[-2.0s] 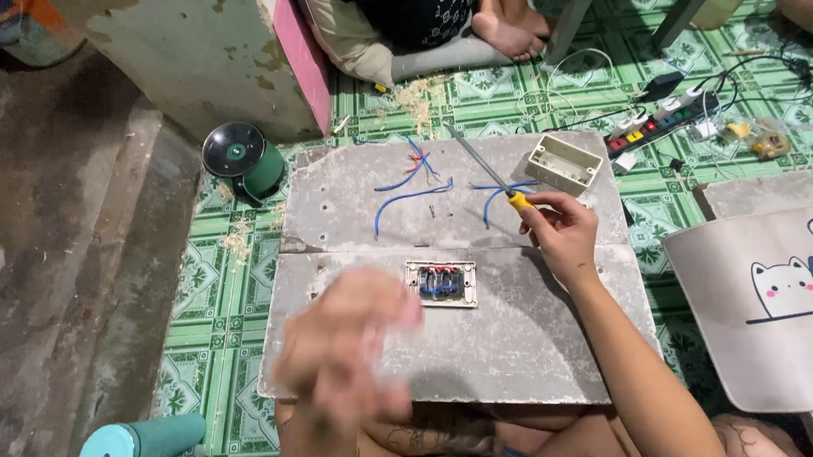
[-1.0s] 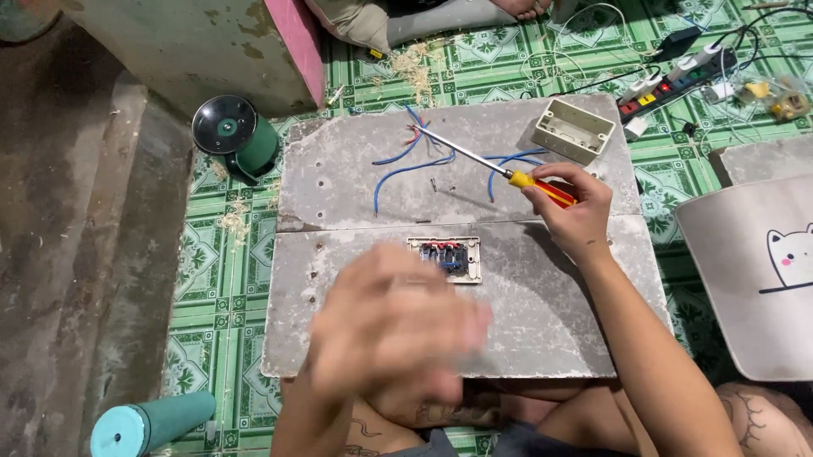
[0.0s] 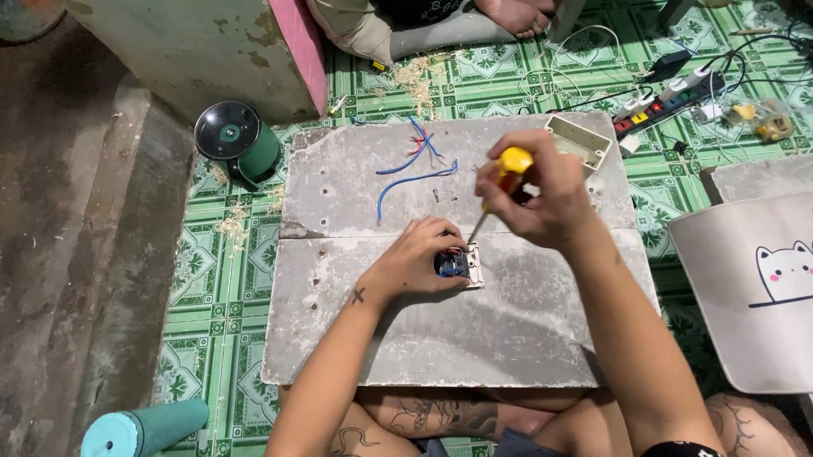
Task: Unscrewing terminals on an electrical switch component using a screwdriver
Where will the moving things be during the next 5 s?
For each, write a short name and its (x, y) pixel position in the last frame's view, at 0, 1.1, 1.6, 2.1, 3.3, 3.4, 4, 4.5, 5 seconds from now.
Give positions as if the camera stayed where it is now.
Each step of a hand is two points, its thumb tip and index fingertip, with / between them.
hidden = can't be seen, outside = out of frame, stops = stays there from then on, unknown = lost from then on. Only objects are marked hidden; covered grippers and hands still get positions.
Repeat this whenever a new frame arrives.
yellow and red screwdriver: (500, 190) (495, 203) (503, 207) (493, 211) (499, 200) (498, 199) (499, 199) (498, 200) (505, 198)
right hand: (478, 179)/(495, 153) (477, 195)/(480, 162) (485, 192)/(500, 171) (468, 205)/(478, 169) (478, 205)/(501, 153) (484, 204)/(506, 146) (493, 204)/(512, 144) (501, 204)/(515, 146) (521, 179)/(529, 133)

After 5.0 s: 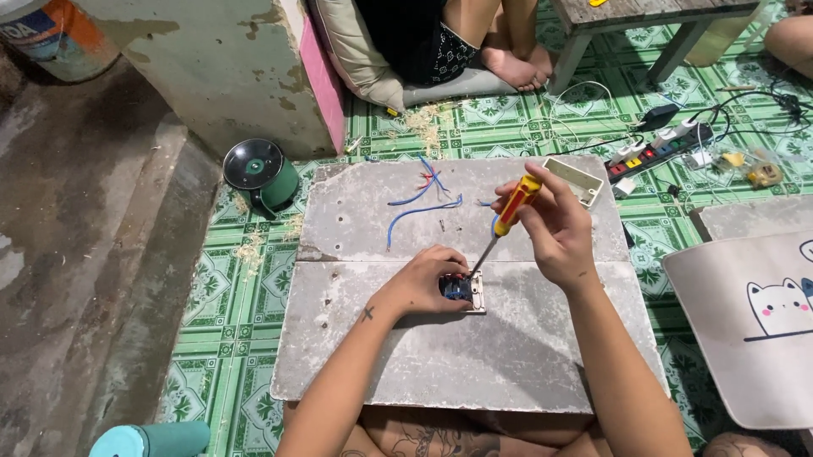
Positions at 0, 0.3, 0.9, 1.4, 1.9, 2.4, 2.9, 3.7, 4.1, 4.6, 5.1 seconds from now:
yellow and red screwdriver: (504, 225) (504, 226) (513, 226) (517, 223) (522, 225) (545, 207) (517, 227) (505, 251) (513, 252) (514, 250) (530, 226)
right hand: (519, 208)/(524, 169) (516, 213)/(531, 171) (532, 205)/(533, 173) (533, 197)/(543, 168) (531, 199)/(541, 165) (584, 174)/(594, 171) (525, 231)/(529, 211) (499, 267)/(498, 252) (475, 280)/(476, 278) (513, 261)/(510, 237) (532, 231)/(555, 204)

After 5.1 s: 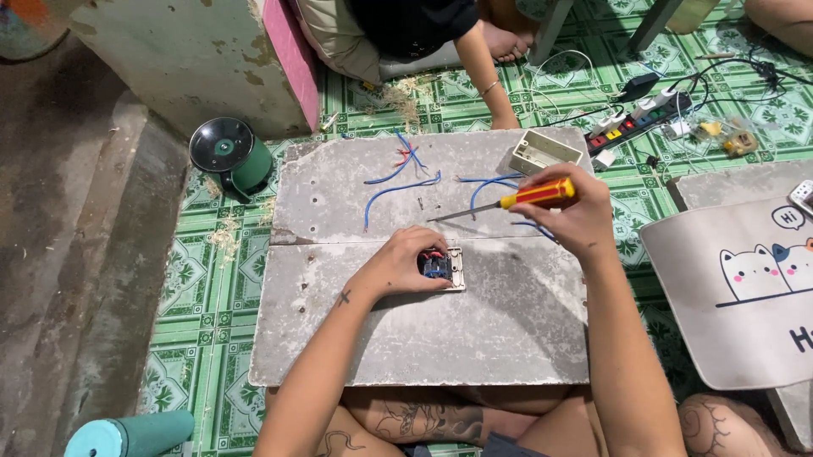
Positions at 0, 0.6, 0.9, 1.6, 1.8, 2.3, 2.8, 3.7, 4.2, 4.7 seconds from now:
yellow and red screwdriver: (508, 202) (512, 213) (507, 216) (519, 202) (534, 188) (486, 207) (478, 211) (441, 223) (438, 232) (494, 225)
left hand: (447, 285)/(446, 256) (447, 287)/(447, 256) (446, 288)/(448, 255) (448, 288)/(449, 254) (453, 288)/(448, 243) (439, 238)/(436, 233) (391, 205)/(395, 206) (402, 209)/(405, 210) (424, 225)/(426, 226) (448, 285)/(447, 252)
right hand: (510, 207)/(533, 178) (517, 202)/(559, 137) (513, 204)/(550, 141) (530, 184)/(559, 137) (557, 168)/(585, 135) (505, 198)/(531, 172) (469, 221)/(506, 207) (453, 231)/(454, 215) (451, 235)/(436, 239) (508, 227)/(496, 220)

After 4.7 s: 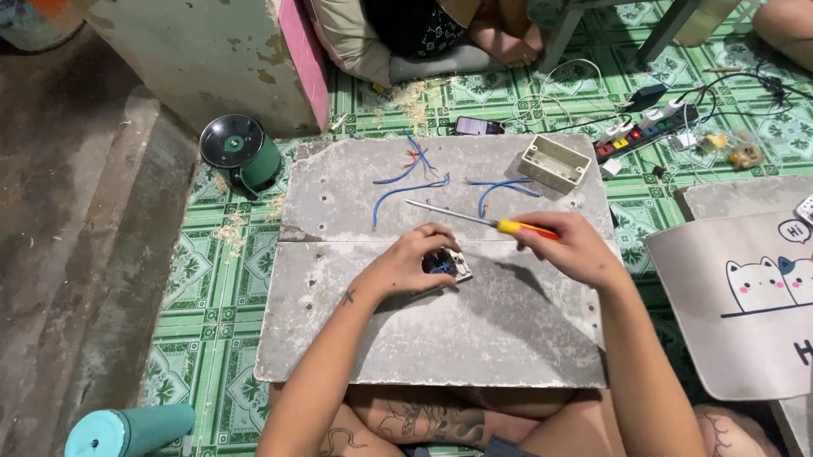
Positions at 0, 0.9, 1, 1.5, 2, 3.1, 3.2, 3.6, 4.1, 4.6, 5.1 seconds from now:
yellow and red screwdriver: (503, 226) (542, 318) stops
left hand: (455, 285)/(455, 252) (449, 277)/(449, 267) (448, 277)/(450, 267) (449, 278)/(444, 269) (449, 277)/(442, 269) (444, 276)/(445, 277) (444, 276)/(446, 275) stops
right hand: (517, 229)/(504, 222) (558, 330)/(549, 319) (556, 327)/(546, 319) (558, 323)/(545, 317) (558, 320)/(543, 319) (557, 324)/(546, 317) (558, 328)/(549, 316) (557, 327)/(548, 316) (557, 329)/(548, 317) (554, 328)/(548, 317) (547, 341)/(547, 316)

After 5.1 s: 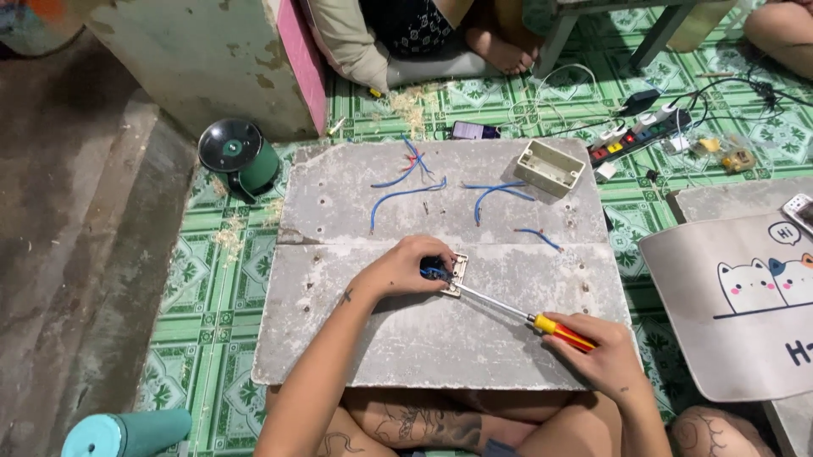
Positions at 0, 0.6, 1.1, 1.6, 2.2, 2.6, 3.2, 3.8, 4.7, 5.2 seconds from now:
yellow and red screwdriver: (540, 322) (542, 323) (539, 324) (541, 320) (541, 319) (541, 319) (541, 317) (545, 311) (539, 288) (539, 288)
right hand: (544, 342)/(544, 318) (543, 342)/(542, 315) (545, 341)/(541, 315) (549, 339)/(547, 314) (552, 334)/(548, 314) (551, 336)/(551, 313) (549, 332)/(549, 316) (561, 328)/(557, 312) (489, 296)/(489, 279) (456, 283)/(459, 279)

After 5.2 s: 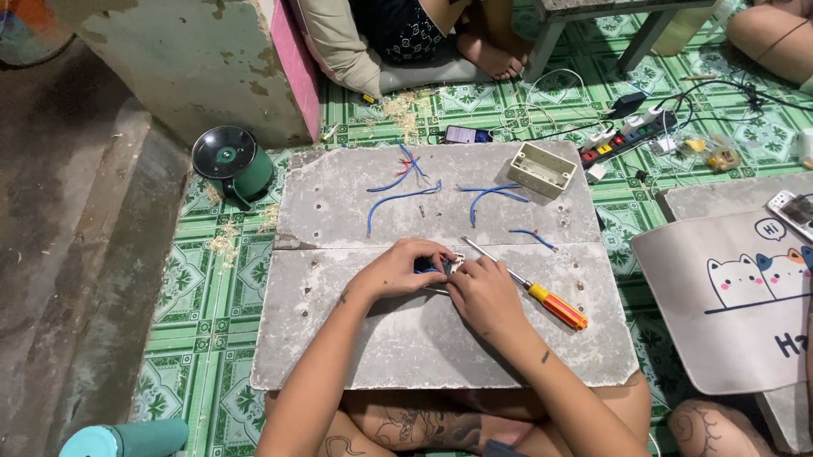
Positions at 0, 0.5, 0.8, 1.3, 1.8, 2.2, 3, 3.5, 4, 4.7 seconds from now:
yellow and red screwdriver: (535, 289) (535, 289) (535, 289) (535, 289) (535, 289) (535, 289) (531, 285) (534, 298) (530, 334) (529, 332)
left hand: (448, 278)/(445, 275) (448, 278)/(446, 276) (449, 278)/(444, 277) (449, 271)/(441, 271) (446, 268)/(443, 272) (445, 271)/(429, 278) (446, 270)/(419, 273) (441, 246)/(446, 263) (437, 271)/(447, 269) (436, 269)/(445, 270)
right hand: (452, 287)/(455, 283) (491, 253)/(497, 252) (491, 239)/(494, 235) (454, 294)/(458, 258) (453, 294)/(458, 263) (453, 294)/(458, 266) (504, 282)/(503, 260) (530, 306)/(531, 288) (528, 348)/(530, 329) (526, 344)/(527, 325)

